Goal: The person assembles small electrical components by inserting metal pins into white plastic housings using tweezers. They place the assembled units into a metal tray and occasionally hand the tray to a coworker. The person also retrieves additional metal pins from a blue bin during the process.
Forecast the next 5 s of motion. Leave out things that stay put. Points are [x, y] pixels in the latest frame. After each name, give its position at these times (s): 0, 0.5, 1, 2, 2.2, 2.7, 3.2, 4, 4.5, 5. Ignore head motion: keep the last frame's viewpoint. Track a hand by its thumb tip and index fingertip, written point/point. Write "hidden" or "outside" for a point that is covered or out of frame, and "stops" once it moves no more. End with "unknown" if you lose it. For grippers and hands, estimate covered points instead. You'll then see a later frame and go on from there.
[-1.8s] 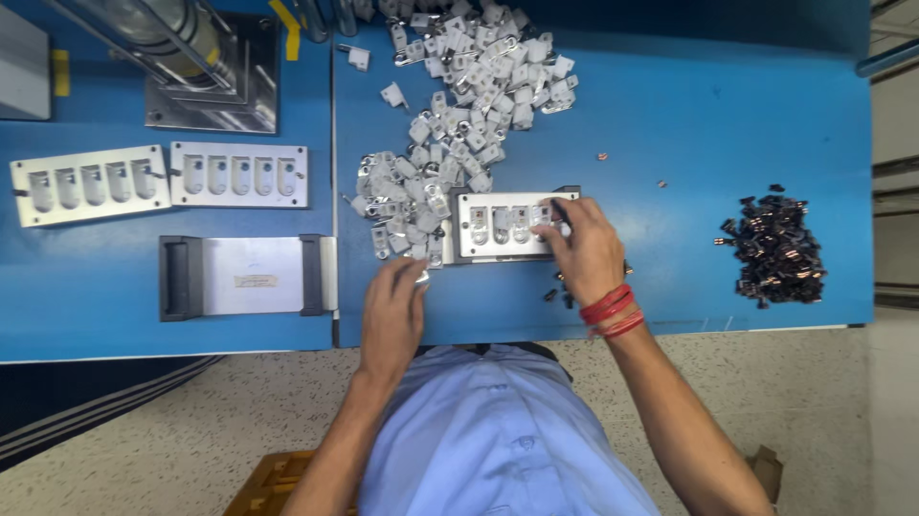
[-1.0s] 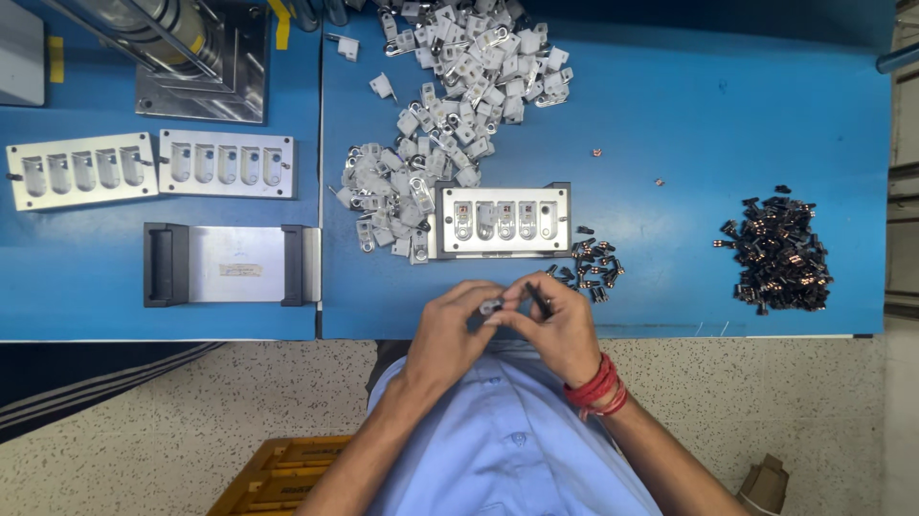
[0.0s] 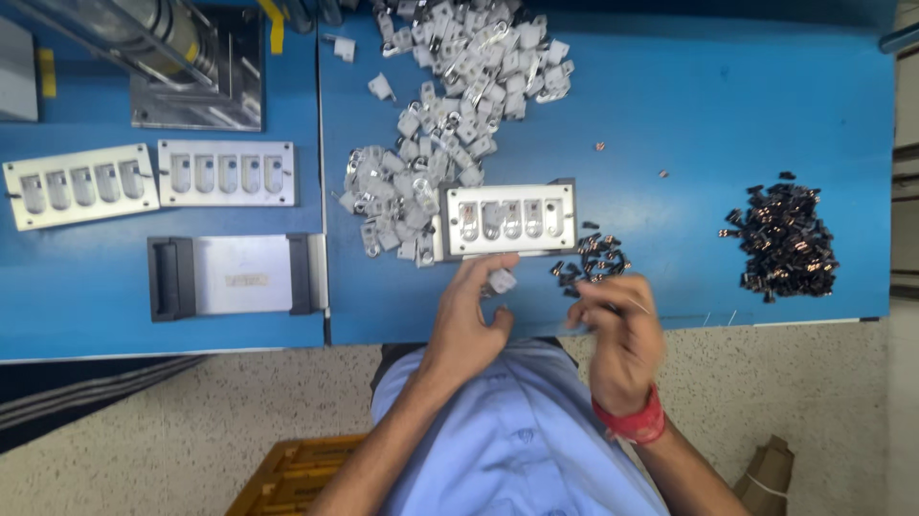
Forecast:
black tweezers: [603, 305] [575, 228] [560, 252] [531, 302] [528, 315] [578, 330] [604, 321] [565, 308] [531, 316] [527, 330]
five-slot metal tray: [511, 219] [515, 230] [500, 223] [207, 274] [171, 297] [171, 297] hidden hidden hidden hidden
five-slot metal tray: [227, 173] [227, 173] [227, 173] [227, 173] [227, 173] [220, 159] [475, 209] stops
white plastic housing: [500, 282] [548, 227] [445, 243] [257, 272] [216, 304] hidden hidden hidden hidden hidden
white plastic housing: hidden hidden hidden hidden hidden hidden hidden [417, 165] [460, 307] [454, 291]
left hand: [500, 314]/[510, 264] [487, 222]/[471, 205] [460, 223]/[482, 218] [180, 298]/[202, 285] [215, 320]/[196, 310] [239, 213]/[229, 119] [492, 247]/[532, 158] [435, 161]/[431, 149] [464, 318]/[479, 272] [462, 293]/[470, 263]
right hand: [592, 304]/[583, 295] [541, 245]/[555, 197] [521, 252]/[521, 216] [491, 296]/[490, 268] [492, 310]/[490, 282] [561, 319]/[545, 308] [583, 304]/[575, 294] [532, 308]/[534, 296] [506, 323]/[499, 302] [506, 336]/[511, 319]

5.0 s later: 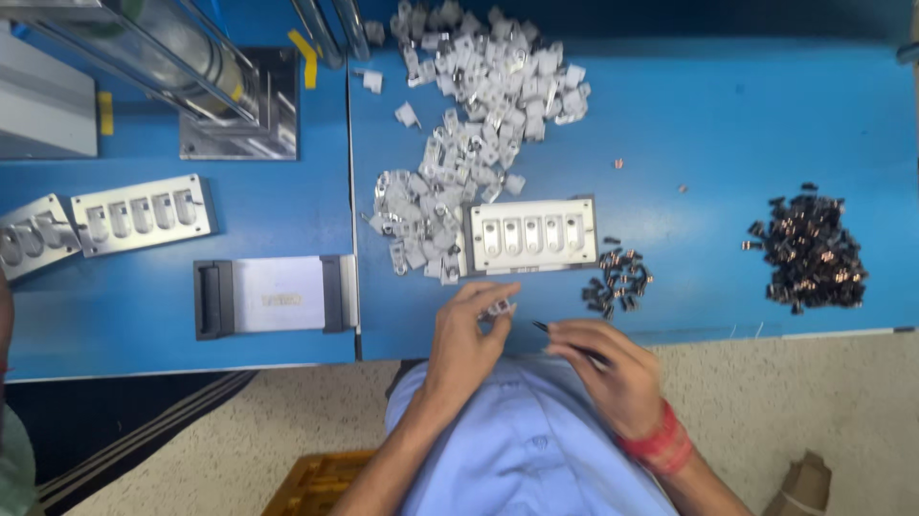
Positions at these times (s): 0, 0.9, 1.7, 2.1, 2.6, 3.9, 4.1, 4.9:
black tweezers: [574, 345] [642, 302] [608, 298] [579, 325] [541, 303] [655, 304] [634, 318] [608, 339]
white plastic housing: [498, 308] [479, 230] [495, 235] stops
white plastic housing: hidden hidden hidden [458, 269] [499, 321] [517, 232] stops
left hand: [509, 310]/[516, 282] [483, 241]/[469, 206] [442, 254]/[440, 220] [458, 281]/[461, 254] [506, 339]/[513, 308] [512, 238]/[502, 199] [451, 258]/[447, 221] [524, 305]/[525, 274]
right hand: [554, 351]/[558, 335] [626, 297]/[613, 284] [574, 294]/[603, 288] [545, 336]/[547, 321] [505, 334]/[530, 322] [636, 303]/[630, 287] [608, 309]/[612, 298] [565, 333]/[584, 324]

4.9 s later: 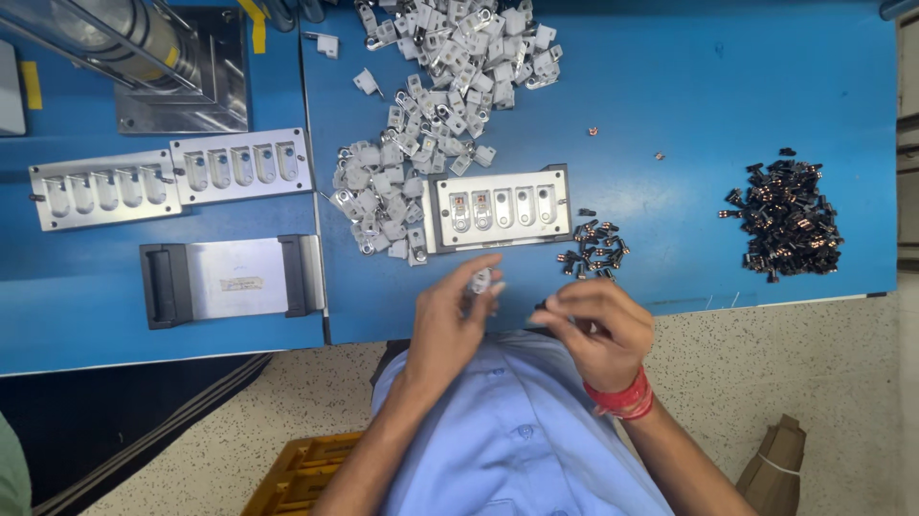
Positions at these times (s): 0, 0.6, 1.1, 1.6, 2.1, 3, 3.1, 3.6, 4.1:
black tweezers: [582, 324] [534, 323] [548, 323] [627, 313] [641, 301] [539, 322] [539, 323] [532, 321] [545, 300]
white plastic housing: [480, 282] [481, 301] [493, 299] [503, 256] [513, 213] stops
left hand: [496, 289]/[497, 256] [495, 304]/[502, 279] [503, 311]/[517, 283] [525, 231]/[520, 202] [499, 221]/[478, 171] [433, 267]/[438, 238] [424, 283]/[427, 253] [414, 250]/[397, 218] [502, 296]/[491, 289]
right hand: [537, 318]/[557, 309] [516, 324]/[502, 303] [534, 323]/[535, 318] [616, 312]/[625, 309] [623, 292]/[614, 283] [515, 326]/[515, 311] [516, 325]/[514, 311] [506, 328]/[506, 312] [503, 317]/[514, 306]

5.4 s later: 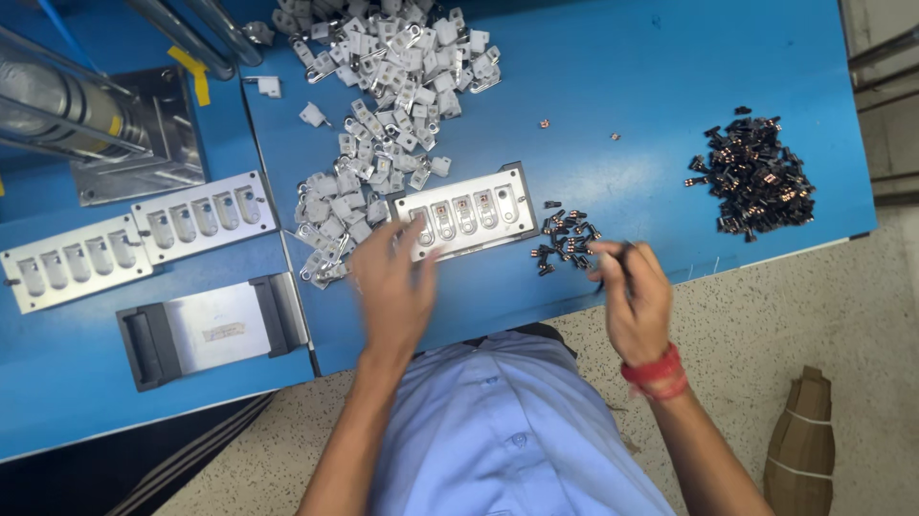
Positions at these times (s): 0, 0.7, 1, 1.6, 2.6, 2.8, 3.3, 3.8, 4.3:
black tweezers: [615, 267] [539, 319] [506, 300] [519, 348] [573, 272] [538, 302] [618, 340] [655, 332] [599, 294]
five-slot metal tray: [465, 214] [465, 214] [465, 214] [465, 214] [158, 370] [157, 367] [157, 367] [157, 367] hidden
five-slot metal tray: [204, 216] [204, 216] [204, 216] [204, 216] [204, 216] [204, 216] [164, 235] [482, 231] [491, 223]
white plastic housing: [424, 225] [424, 225] [424, 225] [424, 225] [132, 362] [148, 344] hidden hidden hidden
white plastic housing: [445, 219] [445, 219] [445, 219] [445, 219] [159, 357] [178, 336] hidden hidden hidden
white plastic housing: [465, 214] [465, 214] [465, 214] [465, 214] [192, 347] [204, 328] hidden hidden hidden
white plastic housing: [487, 208] [487, 208] [487, 208] [487, 208] [218, 343] [230, 322] hidden hidden hidden
white plastic housing: hidden [454, 316] [457, 322] [459, 321] [246, 336] [256, 315] hidden hidden hidden
left hand: [435, 255]/[420, 221] [468, 331]/[456, 297] [474, 328]/[464, 294] [467, 335]/[471, 298] [174, 371]/[171, 355] [204, 357]/[219, 345] [221, 261]/[207, 198] [506, 264]/[525, 159] [471, 199]/[478, 190]
right hand: [605, 257]/[592, 245] [512, 323]/[507, 305] [483, 316]/[479, 302] [516, 347]/[506, 334] [543, 281]/[546, 243] [507, 315]/[505, 270] [602, 340]/[607, 320] [627, 327]/[633, 310] [577, 287]/[588, 277]

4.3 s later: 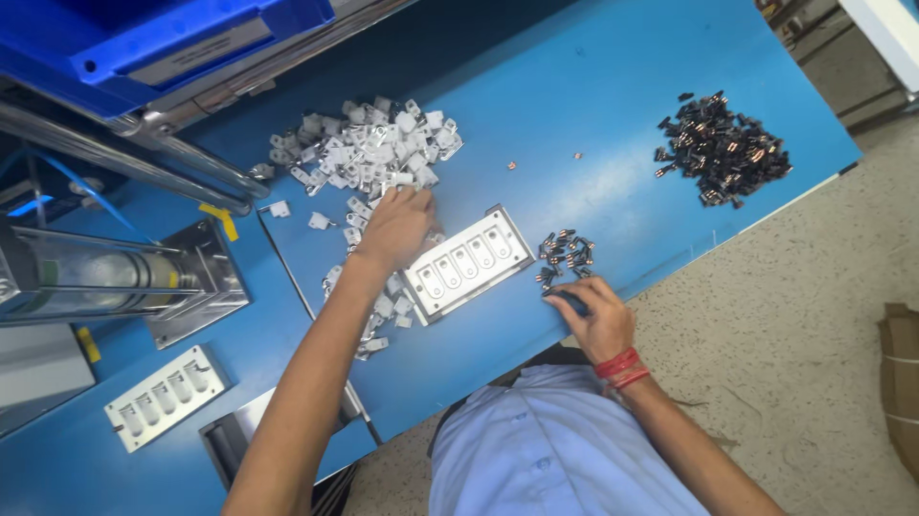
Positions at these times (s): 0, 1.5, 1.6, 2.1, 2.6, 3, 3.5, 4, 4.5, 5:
black tweezers: [572, 301] [485, 352] [490, 345] [498, 324] [493, 363] [515, 333] [555, 292] [548, 287] [507, 349] [486, 364]
white plastic housing: hidden hidden [440, 375] [426, 383] [429, 372] [380, 308] [370, 309] stops
white plastic housing: hidden hidden hidden hidden hidden hidden hidden hidden [380, 338] [453, 369]
left hand: [432, 243]/[437, 234] [456, 368]/[458, 335] [457, 370]/[460, 339] [466, 366]/[457, 340] [462, 366]/[458, 337] [414, 301]/[399, 280] [374, 334]/[360, 324] [401, 337]/[374, 308] [394, 347]/[390, 325] [468, 371]/[459, 336]
right hand: [548, 299]/[558, 286] [470, 375]/[476, 352] [473, 368]/[479, 346] [465, 357]/[471, 340] [496, 368]/[486, 365] [511, 340]/[507, 328] [531, 300]/[538, 282] [530, 300]/[539, 294] [491, 375]/[487, 367] [466, 373]/[459, 355]

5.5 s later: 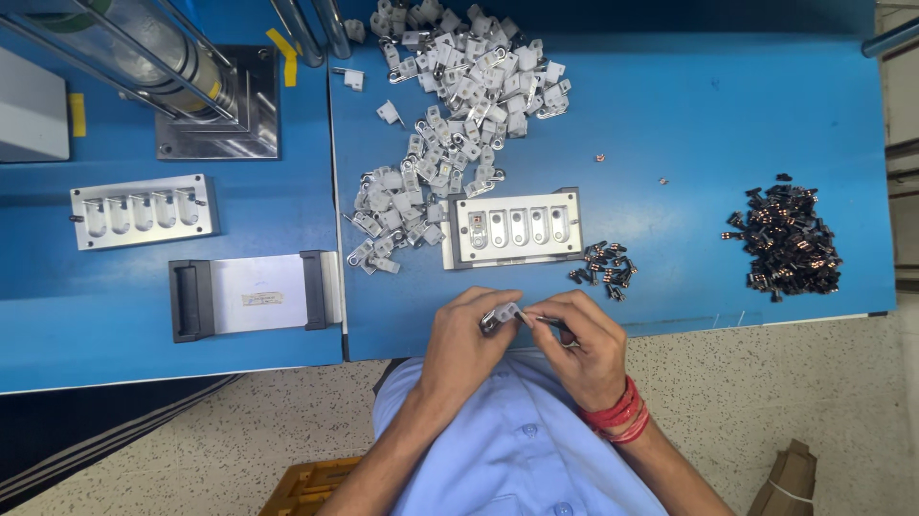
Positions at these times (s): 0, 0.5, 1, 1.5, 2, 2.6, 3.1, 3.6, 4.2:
black tweezers: [551, 324] [560, 314] [561, 344] [572, 347] [568, 333] [576, 337] [564, 321] [557, 305] [550, 334]
right hand: [532, 319]/[533, 306] [552, 322]/[549, 309] [557, 350]/[559, 343] [567, 352]/[570, 342] [542, 336]/[533, 307] [533, 336]/[544, 327] [518, 335]/[534, 317] [539, 311]/[536, 294] [545, 337]/[545, 332]

